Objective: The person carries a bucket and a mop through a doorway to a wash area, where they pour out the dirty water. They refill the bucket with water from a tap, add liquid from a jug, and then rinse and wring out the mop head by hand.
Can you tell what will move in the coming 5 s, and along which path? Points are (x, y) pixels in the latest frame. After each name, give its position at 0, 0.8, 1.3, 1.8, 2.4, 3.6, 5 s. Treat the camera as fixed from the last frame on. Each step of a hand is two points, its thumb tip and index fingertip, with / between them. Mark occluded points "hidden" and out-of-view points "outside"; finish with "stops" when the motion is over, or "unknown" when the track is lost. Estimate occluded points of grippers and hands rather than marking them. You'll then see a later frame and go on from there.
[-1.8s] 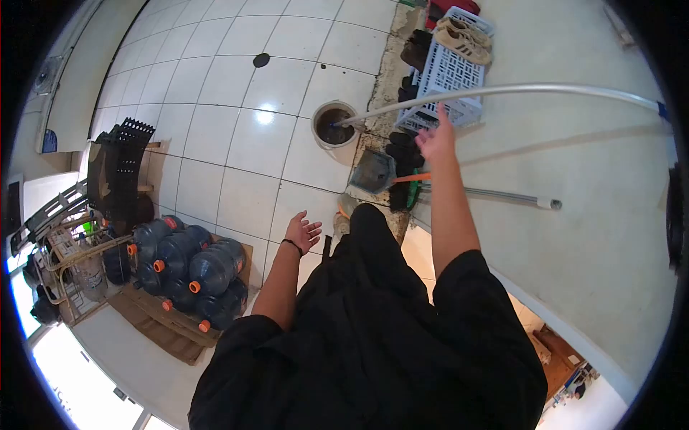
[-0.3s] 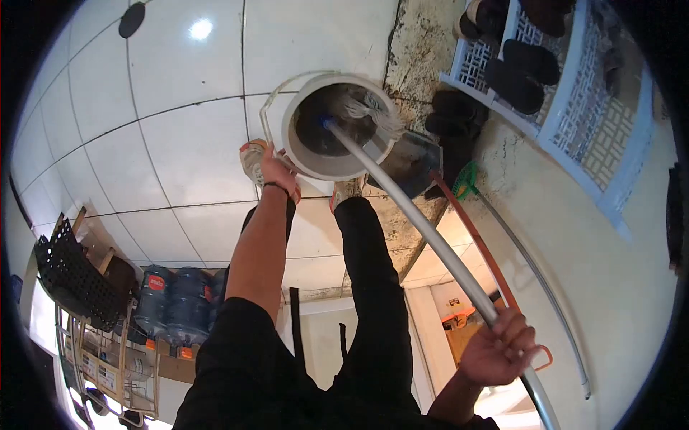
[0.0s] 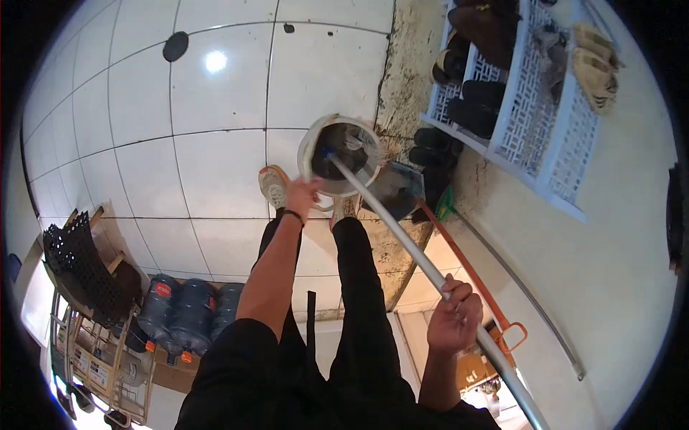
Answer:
white plastic bucket: (340, 155) (275, 294) (289, 325) (287, 362) (288, 391) (206, 363) (322, 425)
string mop with blue clamp and silver pole: (415, 253) hidden outside outside outside (137, 397) outside
glass door with white frame: (325, 346) (325, 346) (325, 346) outside outside outside (502, 424)
left hand: (322, 179)/(316, 181) (296, 237)/(292, 250) (264, 310)/(251, 319) (268, 390)/(261, 389) (274, 416)/(272, 418) (171, 338)/(172, 342) (252, 397)/(248, 397)

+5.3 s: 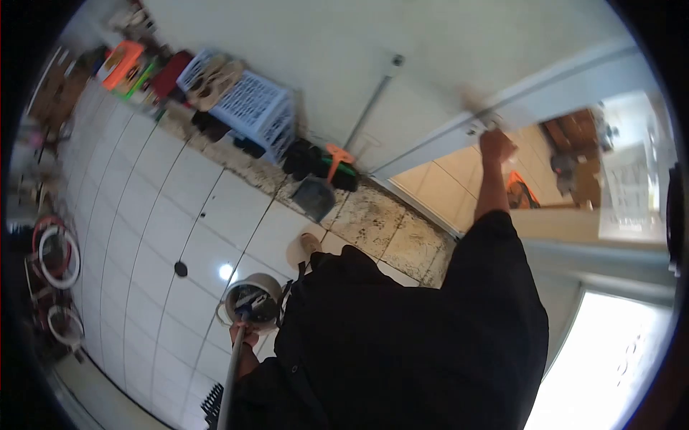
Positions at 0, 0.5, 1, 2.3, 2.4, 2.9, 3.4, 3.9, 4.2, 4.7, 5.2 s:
white plastic bucket: (254, 301) (233, 326) (226, 373) (169, 404) (167, 404) (157, 429) outside outside outside outside outside
string mop with blue clamp and silver pole: (234, 360) (252, 384) (261, 416) (181, 417) (179, 416) outside outside outside outside outside outside
glass door with white frame: (538, 161) (497, 148) (497, 148) (497, 148) (497, 148) (497, 148) (497, 148) (497, 148) (497, 148) hidden hidden
left hand: (242, 322)/(244, 326) (234, 342)/(235, 346) (230, 380)/(232, 383) (172, 407)/(172, 406) (171, 406)/(170, 406) (157, 429)/(156, 429) outside outside outside outside outside
right hand: (491, 133)/(495, 137) (335, 249)/(342, 255) (264, 258)/(273, 258) (101, 347)/(101, 340) (101, 351)/(101, 343) (105, 400)/(103, 396) outside/(128, 428) outside outside outside outside

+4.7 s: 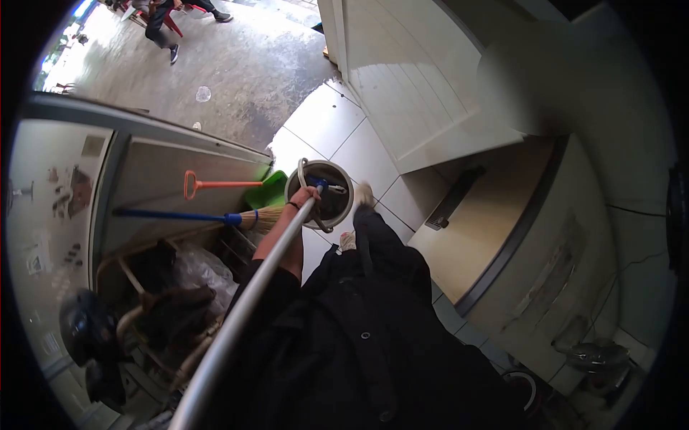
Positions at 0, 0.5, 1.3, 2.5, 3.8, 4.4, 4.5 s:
white plastic bucket: (321, 193) (268, 73) outside outside outside outside outside
string mop with blue clamp and silver pole: (280, 247) (226, 111) outside outside outside outside outside
left hand: (316, 197)/(316, 196) (264, 76)/(261, 76) outside outside outside outside outside
right hand: (419, 282)/(422, 287) (373, 157)/(381, 163) (294, 35)/(296, 41) outside outside outside outside

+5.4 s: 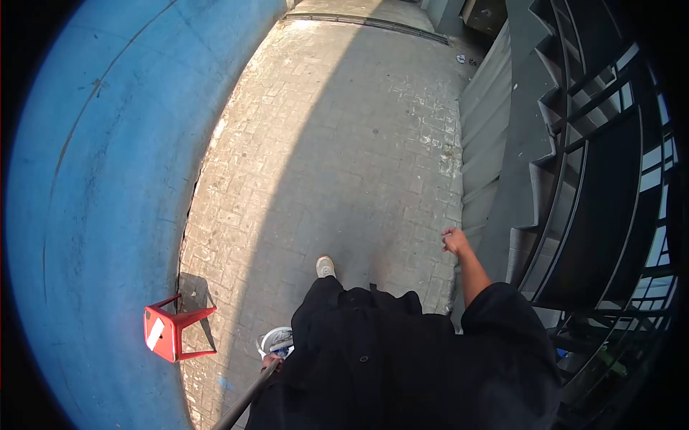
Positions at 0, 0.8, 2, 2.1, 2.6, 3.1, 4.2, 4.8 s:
white plastic bucket: (278, 344) (280, 105) (318, 3) (320, 1) outside outside outside outside
string mop with blue clamp and silver pole: (257, 387) (256, 123) (307, 1) outside outside outside outside outside
left hand: (275, 351)/(277, 357) (275, 111)/(274, 112) (315, 3)/(318, 3) (316, 1)/(319, 1) outside outside outside outside
right hand: (442, 243)/(440, 238) (400, 64)/(401, 69) outside outside outside outside outside outside

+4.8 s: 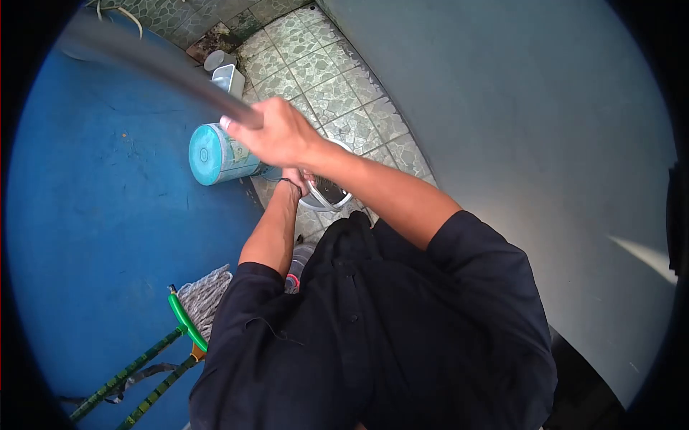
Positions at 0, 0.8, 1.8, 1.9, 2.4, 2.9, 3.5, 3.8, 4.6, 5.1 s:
white plastic bucket: (326, 185) (253, 36) (251, 11) (247, 15) (248, 29) (262, 37) (267, 46) (271, 29) (280, 24) (281, 26)
string mop with blue clamp and silver pole: (251, 118) outside outside outside outside outside outside outside outside outside
left hand: (298, 149)/(307, 157) (233, 22)/(233, 30) (253, 6)/(253, 9) (250, 11)/(250, 15) (250, 25)/(252, 31) (256, 41)/(254, 48) (260, 55)/(258, 58) (271, 33)/(270, 35) (293, 21)/(287, 22) (294, 20)/(290, 24)

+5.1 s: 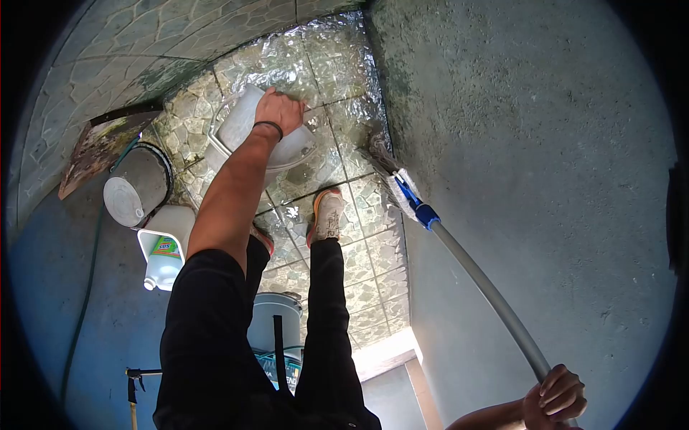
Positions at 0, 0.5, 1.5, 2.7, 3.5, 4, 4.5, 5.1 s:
white plastic bucket: (258, 129) (259, 150) (301, 118) (303, 72) stops
string mop with blue clamp and silver pole: (491, 295) (491, 307) (436, 368) hidden hidden hidden hidden hidden
left hand: (301, 105)/(287, 116) (303, 114)/(297, 114) (277, 150)/(266, 143) unknown

